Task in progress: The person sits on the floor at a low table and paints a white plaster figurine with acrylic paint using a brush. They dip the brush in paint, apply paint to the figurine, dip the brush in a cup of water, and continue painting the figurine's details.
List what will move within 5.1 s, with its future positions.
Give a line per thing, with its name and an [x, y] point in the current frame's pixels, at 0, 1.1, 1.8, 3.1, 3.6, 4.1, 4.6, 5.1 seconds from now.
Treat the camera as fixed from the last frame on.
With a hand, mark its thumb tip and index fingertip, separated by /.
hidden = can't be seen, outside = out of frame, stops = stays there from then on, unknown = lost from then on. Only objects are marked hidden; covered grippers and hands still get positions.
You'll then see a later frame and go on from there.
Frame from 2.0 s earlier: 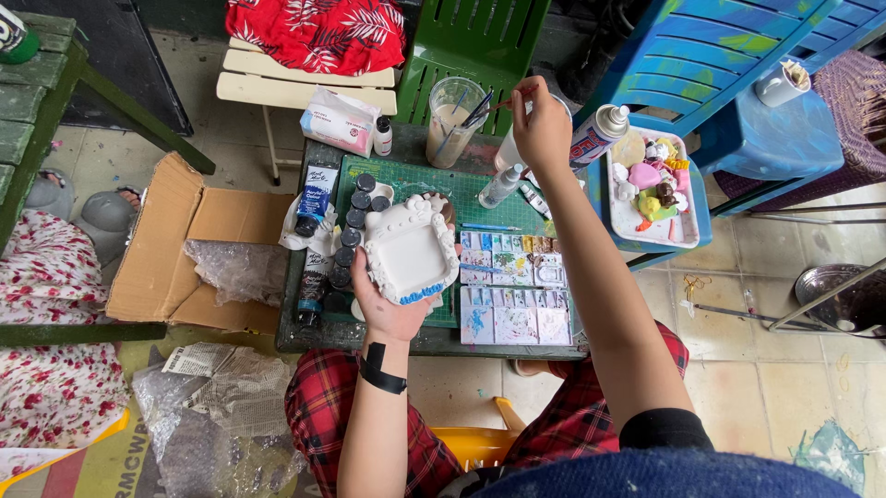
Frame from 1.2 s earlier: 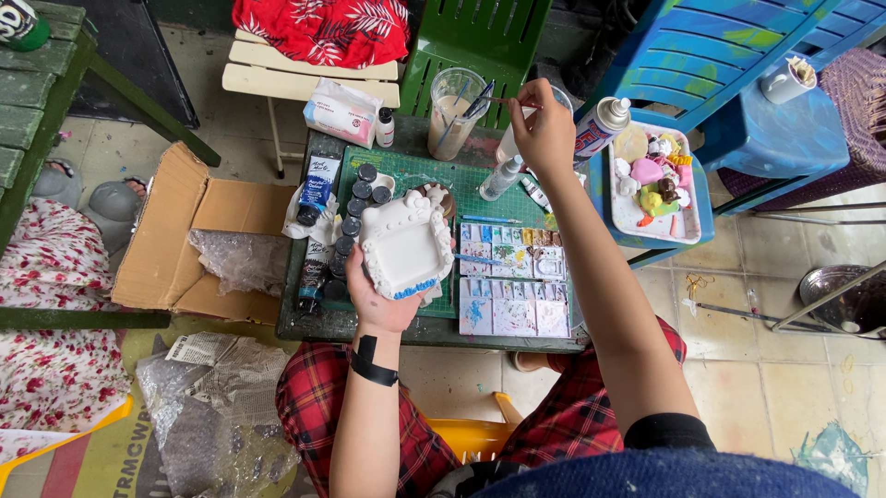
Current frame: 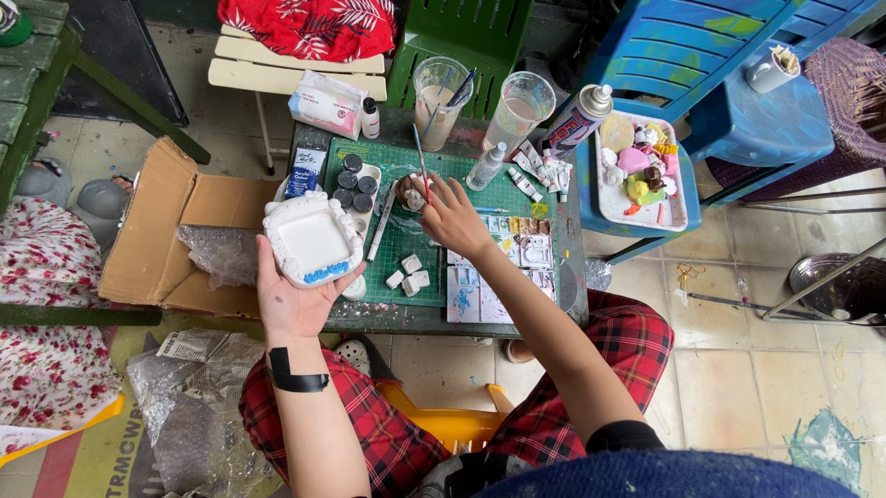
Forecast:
white plaster tray with blue lettering: [313, 241] [334, 235] [341, 233] [429, 219] [421, 192] [414, 198] stops
thin red paintbrush: [421, 163] [432, 153] [426, 150] [635, 250] [646, 247] [657, 241] [664, 256] [637, 263]
brown and white plaster figurine: [413, 192] [406, 195] [400, 206] [634, 269] [657, 265] [666, 259] [664, 280] [617, 305]
left hand: [257, 239]/[306, 209] [281, 228]/[337, 200] [284, 232]/[326, 204] [409, 201]/[444, 198] [412, 165]/[446, 161] [396, 172]/[420, 184] [403, 177]/[399, 201] [573, 366]/[555, 280]
right hand: [415, 217]/[427, 208] [399, 214]/[406, 174] [398, 227]/[400, 181] [623, 274]/[634, 266] [652, 277]/[648, 268] [636, 276]/[649, 265] [623, 286]/[648, 276] [569, 306]/[583, 281]

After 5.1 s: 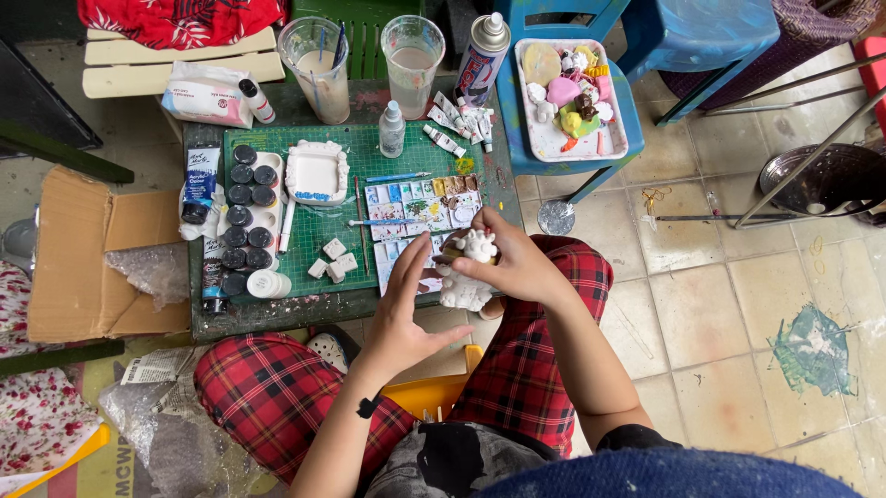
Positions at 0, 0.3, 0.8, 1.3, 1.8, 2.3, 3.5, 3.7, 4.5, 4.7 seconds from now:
thin red paintbrush: [527, 207] [511, 216] [485, 229] [414, 252] [435, 249] [422, 243] [391, 243] [411, 261] [466, 266] [470, 267]
brown and white plaster figurine: [468, 263] [434, 288] [377, 299] [330, 318] [300, 329] [284, 336] [311, 318] [335, 302] [328, 265] [328, 265]
left hand: [470, 329]/[425, 245] [447, 331]/[408, 261] [403, 334]/[344, 281] [362, 338]/[288, 306] [338, 342]/[247, 326] [320, 350]/[225, 336] [339, 332]/[257, 303] [358, 321]/[290, 280] [346, 278]/[298, 236] [349, 285]/[302, 242]
right hand: [456, 268]/[475, 238] [414, 308]/[437, 261] [432, 268]/[467, 255] [371, 313]/[378, 295] [380, 297]/[392, 273] [371, 287]/[385, 267] [348, 273]/[371, 273] [369, 307]/[395, 306] [417, 307]/[438, 312] [420, 308]/[440, 313]

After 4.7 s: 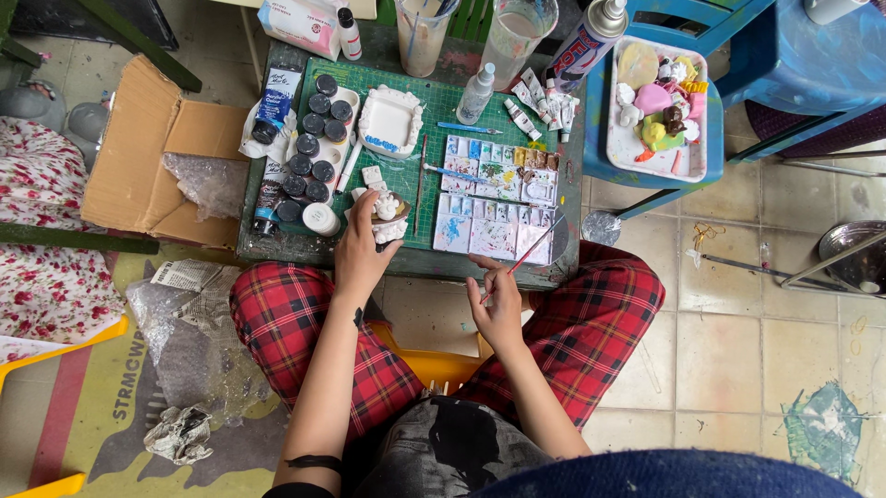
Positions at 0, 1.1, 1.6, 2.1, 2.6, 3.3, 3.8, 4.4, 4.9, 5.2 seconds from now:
thin red paintbrush: [530, 249] [509, 275] [549, 282] [545, 283] [542, 289] [497, 302] [522, 256] [475, 153] [504, 248] [481, 213]
small white paint jar: [321, 220] [321, 220] [321, 217] [309, 240] [407, 281] [447, 337] [426, 291] [403, 284] [407, 278] [388, 286]
white jar lid: [317, 217] [317, 217] [319, 216] [301, 239] [410, 276] [467, 329] [429, 288] [405, 277] [472, 244] [444, 239]
left hand: [406, 236]/[375, 181] [397, 257]/[381, 213] [340, 230]/[308, 193] [330, 251]/[290, 227] [441, 302]/[397, 248] [470, 374]/[475, 362] [460, 307]/[456, 290] [431, 287]/[412, 272] [431, 282]/[414, 257] [422, 277]/[395, 258]
right hand: [469, 277]/[489, 287] [530, 306]/[509, 285] [562, 281]/[561, 286] [553, 282]/[554, 282] [525, 285]/[523, 291] [466, 352]/[498, 334] [504, 272]/[508, 244] [442, 169]/[451, 163] [460, 259]/[497, 245] [429, 250]/[462, 234]

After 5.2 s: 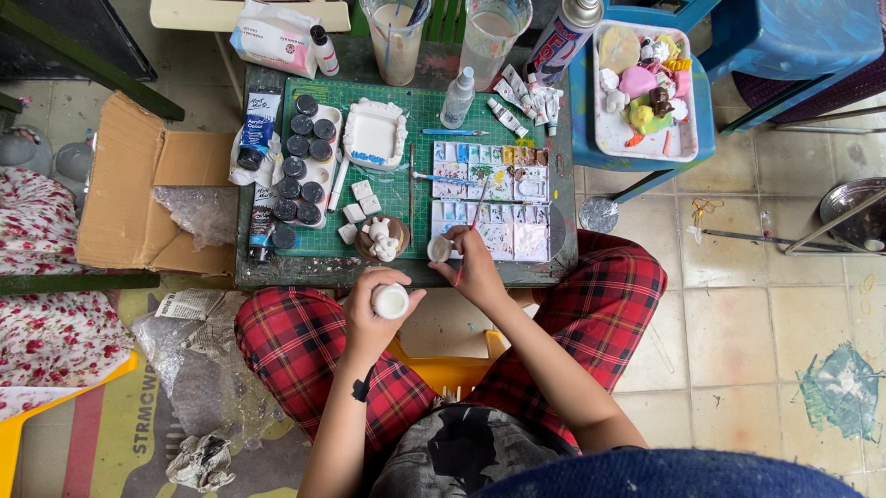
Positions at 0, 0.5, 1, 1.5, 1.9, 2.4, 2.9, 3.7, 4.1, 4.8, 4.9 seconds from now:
thin red paintbrush: [475, 221] [458, 204] [476, 173] [590, 247] [594, 277] [557, 274] [561, 283] [564, 169] [552, 147] [535, 119] [531, 123]
small white paint jar: [389, 302] [350, 306] [363, 289] [444, 245] [450, 244] [455, 249] [448, 251] [320, 243] [325, 239] stops
white jar lid: [440, 249] [418, 235] stops
blue tool with white ball tip: [444, 178] [444, 178] [445, 177] [559, 244] [523, 281] [498, 286] [518, 269] [519, 174] [512, 159] [482, 145] [480, 142]
left hand: [421, 293]/[392, 278] [384, 294]/[342, 285] [388, 287]/[346, 268] [454, 256]/[434, 215] [465, 252]/[446, 217] [459, 256]/[464, 229] [451, 256]/[456, 229] [345, 241]/[287, 209] [346, 237]/[293, 203] [488, 140]/[493, 116] [495, 137]/[499, 119]
right hand: [426, 263]/[457, 245] [421, 228]/[435, 206] [455, 183]/[458, 183] [553, 247]/[571, 236] [529, 286]/[547, 283] [496, 292]/[516, 289] [537, 264]/[540, 275] [522, 165]/[529, 170] [508, 148]/[518, 152] [494, 138]/[506, 131] [492, 138]/[506, 130]

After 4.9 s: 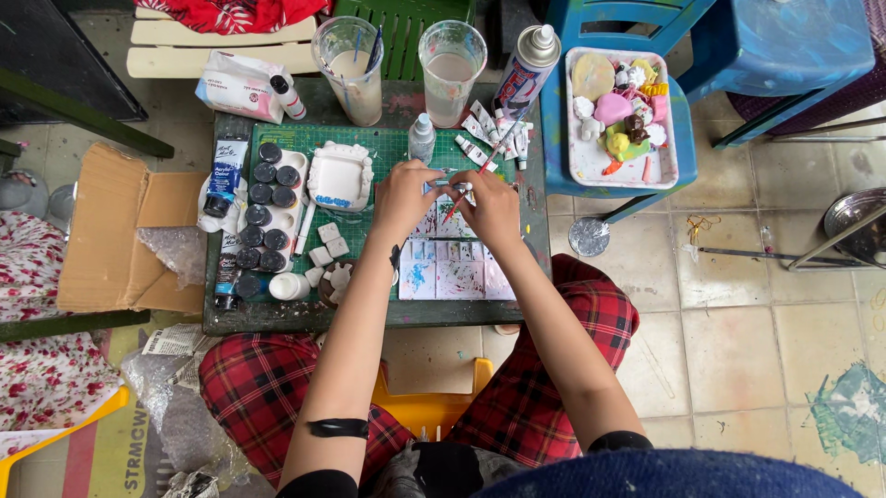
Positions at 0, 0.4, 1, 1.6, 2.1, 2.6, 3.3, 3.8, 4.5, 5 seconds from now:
thin red paintbrush: [482, 172] [508, 175] [471, 226] [461, 229] [464, 231] [458, 225] [457, 226] [463, 221] [461, 211] [461, 211]
blue tool with white ball tip: [443, 183] [431, 178] [420, 177] [419, 177] [418, 173] [380, 206] [360, 280] stops
left hand: [446, 186]/[450, 168] [446, 180]/[441, 168] [438, 174]/[425, 172] [437, 174]/[424, 174] [435, 168]/[424, 173] [400, 200]/[397, 195] [375, 273]/[370, 266] stops
right hand: [444, 187]/[456, 180] [469, 185]/[473, 173] [470, 222]/[465, 210] [457, 226]/[455, 212] [456, 224]/[454, 211] [457, 223]/[455, 212] [458, 223]/[454, 218] [458, 213]/[455, 209] [463, 207]/[461, 206] [456, 208]/[456, 205]

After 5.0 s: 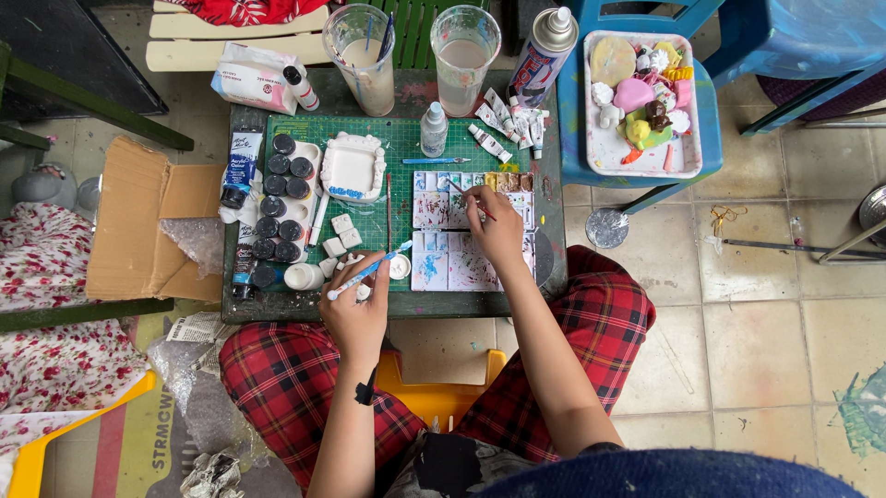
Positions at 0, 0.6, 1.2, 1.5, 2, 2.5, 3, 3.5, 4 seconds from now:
left hand: [386, 264]/[380, 256] [385, 267]/[380, 259] [387, 269]/[381, 261] [383, 268]/[378, 262] [377, 269]/[374, 262] [376, 270]/[372, 261] [370, 264]/[367, 259] stops

